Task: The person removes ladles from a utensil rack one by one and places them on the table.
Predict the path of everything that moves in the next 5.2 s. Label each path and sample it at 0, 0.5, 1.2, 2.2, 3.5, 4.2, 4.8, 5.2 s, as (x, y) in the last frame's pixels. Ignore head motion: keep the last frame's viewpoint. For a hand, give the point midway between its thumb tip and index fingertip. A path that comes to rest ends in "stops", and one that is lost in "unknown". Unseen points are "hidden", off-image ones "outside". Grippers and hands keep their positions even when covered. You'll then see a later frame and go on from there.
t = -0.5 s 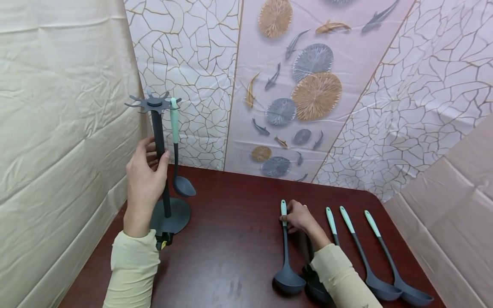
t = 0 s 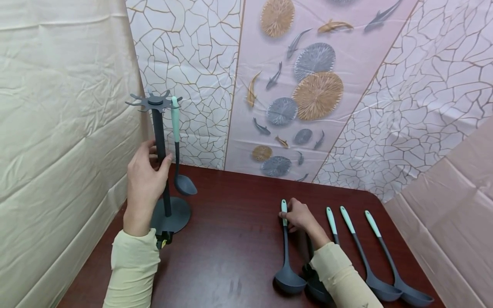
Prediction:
gray ladle with mint handle: (286, 247) (292, 215) stops
right hand: (287, 212) (286, 200) (274, 188) (271, 174) (251, 159) (234, 148) (212, 135) (204, 130)

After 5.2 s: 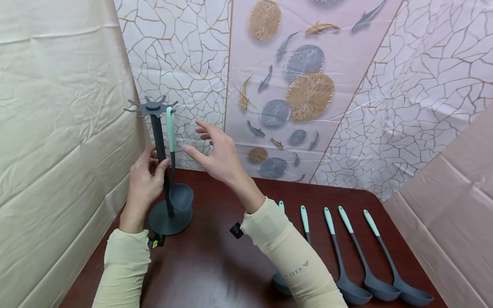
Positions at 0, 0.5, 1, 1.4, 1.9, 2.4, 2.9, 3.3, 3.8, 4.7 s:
gray ladle with mint handle: (173, 163) (173, 163) (174, 164) (176, 166) (182, 166) (183, 168) (186, 167) (187, 165) (189, 164) (202, 162)
right hand: (195, 133) (182, 127) (176, 131) (178, 133) (181, 133) (180, 133) (182, 133) (184, 131) (186, 129) (201, 128)

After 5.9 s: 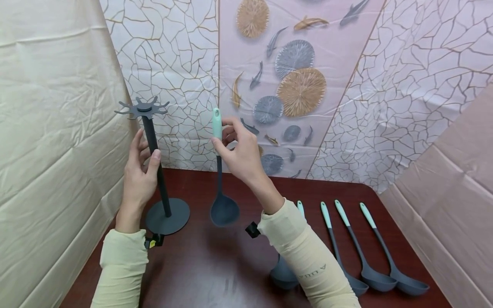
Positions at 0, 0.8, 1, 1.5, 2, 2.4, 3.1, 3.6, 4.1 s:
gray ladle with mint handle: (220, 169) (236, 183) (239, 189) (246, 202) (251, 213) (252, 219) (252, 229) (253, 234) hidden
right hand: (221, 132) (240, 143) (245, 149) (251, 162) (256, 175) (257, 183) (257, 193) (257, 197) unknown

